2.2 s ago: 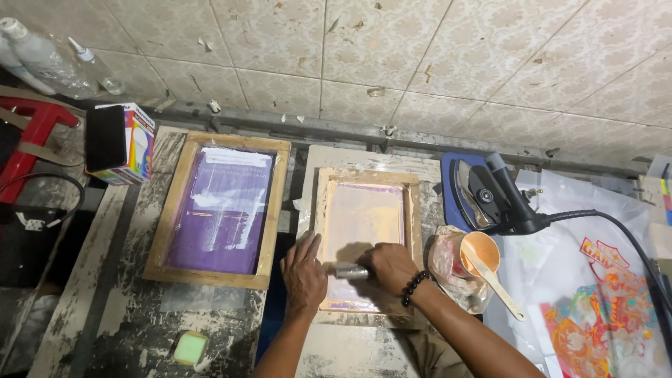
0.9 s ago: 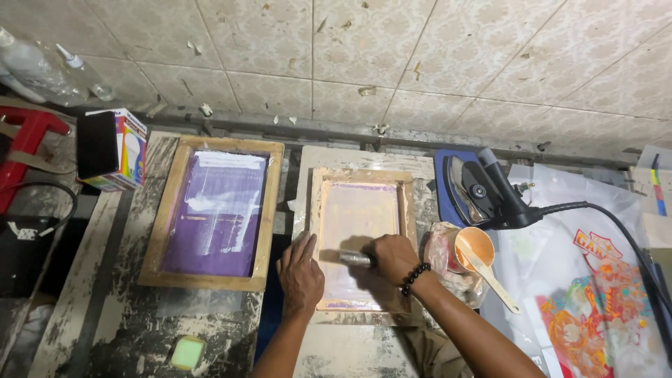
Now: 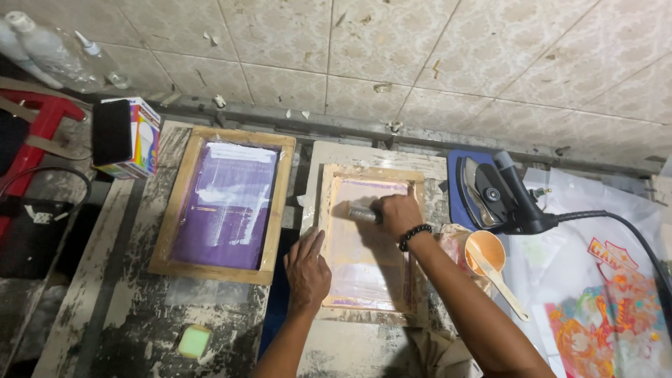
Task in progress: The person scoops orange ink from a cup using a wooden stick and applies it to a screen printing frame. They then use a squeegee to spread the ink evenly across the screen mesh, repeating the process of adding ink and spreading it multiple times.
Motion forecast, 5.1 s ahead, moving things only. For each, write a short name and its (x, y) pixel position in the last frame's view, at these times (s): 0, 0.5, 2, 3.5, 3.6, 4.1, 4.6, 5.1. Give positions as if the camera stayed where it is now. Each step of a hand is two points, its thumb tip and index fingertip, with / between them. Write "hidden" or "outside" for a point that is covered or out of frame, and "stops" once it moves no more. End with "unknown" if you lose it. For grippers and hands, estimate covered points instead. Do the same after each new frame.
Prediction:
dark metal-handled squeegee: (372, 215) (369, 217) (363, 237) (371, 233) (372, 207) (359, 275) (366, 245) (372, 208)
right hand: (381, 216)/(380, 219) (375, 225)/(372, 220) (366, 249)/(362, 231) (377, 229)/(374, 228) (378, 206)/(377, 211) (360, 273)/(362, 271) (369, 250)/(365, 234) (379, 214)/(382, 214)

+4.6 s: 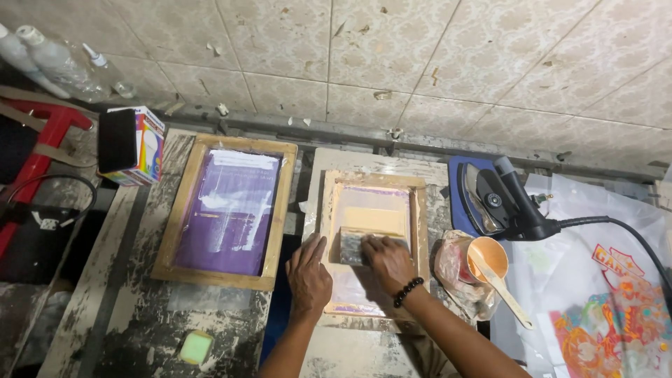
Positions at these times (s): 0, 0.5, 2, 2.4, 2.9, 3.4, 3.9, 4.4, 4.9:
dark metal-handled squeegee: (368, 249) (373, 212) (363, 262) (368, 222) (373, 199) (366, 257) (383, 260) (359, 274) (360, 275)
right hand: (371, 253)/(366, 238) (381, 217)/(383, 218) (367, 264)/(368, 264) (377, 233)/(368, 219) (383, 204)/(378, 201) (375, 262)/(379, 260) (379, 265)/(385, 252) (360, 275)/(367, 266) (360, 271)/(373, 265)

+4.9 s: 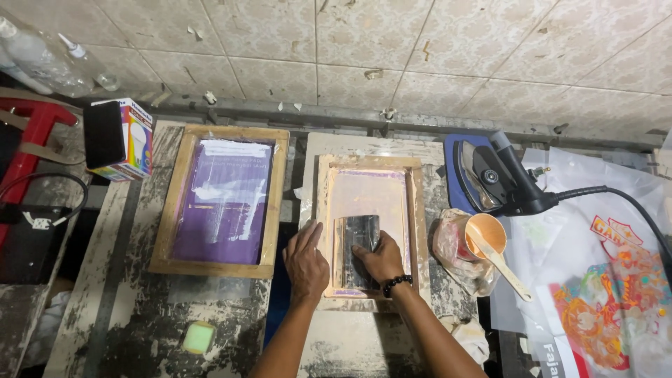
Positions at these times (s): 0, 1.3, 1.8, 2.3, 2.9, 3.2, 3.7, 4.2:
dark metal-handled squeegee: (358, 252) (413, 210) (399, 233) (402, 232) (389, 229) (374, 242) (352, 240) (354, 243)
flat wooden stick: (500, 262) (500, 262) (500, 262) (500, 262) (500, 262) (500, 262) (494, 259) (527, 248)
left hand: (311, 247)/(322, 228) (325, 240)/(331, 224) unknown
right hand: (357, 248)/(370, 242) (413, 212)/(427, 202) (401, 230)/(414, 221) (407, 231)/(419, 221) (397, 228)/(415, 229) (378, 255)/(406, 248) (484, 276)/(502, 259) (559, 281)/(557, 279)

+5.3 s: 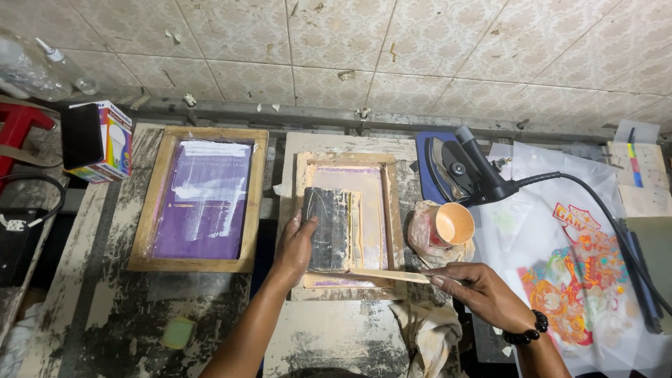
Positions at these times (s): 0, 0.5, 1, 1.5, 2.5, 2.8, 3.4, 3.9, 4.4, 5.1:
dark metal-handled squeegee: (332, 231) (330, 233) (331, 240) (324, 247) (311, 255) (309, 256) (311, 256) (314, 257) (312, 255) (314, 248)
flat wooden stick: (401, 276) (397, 267) (396, 242) (389, 217) (351, 211) (354, 211) (365, 216) (389, 228) (385, 220) (372, 227)
left hand: (314, 216)/(299, 206) (309, 219)/(296, 207) (311, 231)/(301, 216) (299, 241)/(294, 226) (288, 245)/(277, 232) (285, 245)/(275, 233) (288, 245)/(277, 232) (292, 246)/(280, 231) (289, 245)/(278, 232) (291, 239)/(278, 227)
right hand: (438, 283)/(421, 274) (433, 273)/(418, 265) (429, 250)/(414, 245) (418, 222)/(407, 217) (361, 223)/(362, 236) (364, 234)/(364, 232) (378, 254)/(372, 232) (388, 280)/(384, 253) (392, 250)/(387, 223) (376, 266)/(373, 240)

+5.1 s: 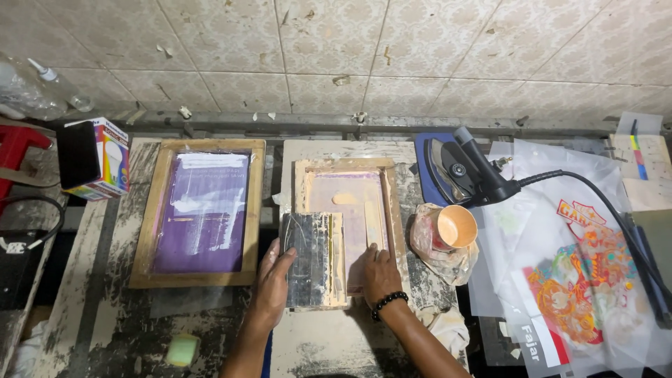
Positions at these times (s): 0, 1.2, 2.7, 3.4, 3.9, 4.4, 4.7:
dark metal-handled squeegee: (314, 259) (333, 251) (338, 278) (304, 283) (295, 277) (288, 278) (295, 274)
flat wooden stick: (373, 233) (435, 294) (426, 248) (378, 228) (346, 231) (346, 234) (352, 236)
left hand: (290, 251)/(277, 238) (327, 260)/(321, 254) (329, 285)/(322, 284) (295, 299)/(285, 293) (290, 300)/(277, 287) (287, 296)/(269, 286) (295, 298)/(276, 283)
right hand: (378, 272)/(374, 246) (468, 307)/(448, 295) (457, 260)/(446, 259) (398, 253)/(394, 235) (360, 238)/(360, 253) (363, 251)/(358, 253) (370, 284)/(361, 248)

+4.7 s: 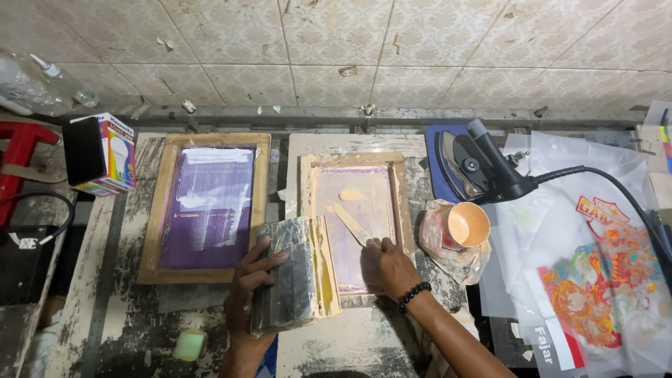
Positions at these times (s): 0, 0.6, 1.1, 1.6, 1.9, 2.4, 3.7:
dark metal-handled squeegee: (296, 274) (317, 268) (353, 266) (366, 231) (383, 184) (352, 187) (354, 186)
flat wooden stick: (358, 231) (493, 251) (479, 249) stops
left hand: (296, 299)/(276, 283) (318, 275)/(304, 257) (353, 272)/(340, 260) (358, 252)/(350, 253) (317, 240)/(309, 231) (310, 238)/(309, 226) (311, 239)/(310, 227)
right hand: (376, 280)/(367, 243) (528, 295)/(516, 263) (411, 297)/(418, 252) (380, 244)/(378, 251) (394, 185)/(392, 200) (358, 187)/(357, 186) (367, 184)/(360, 182)

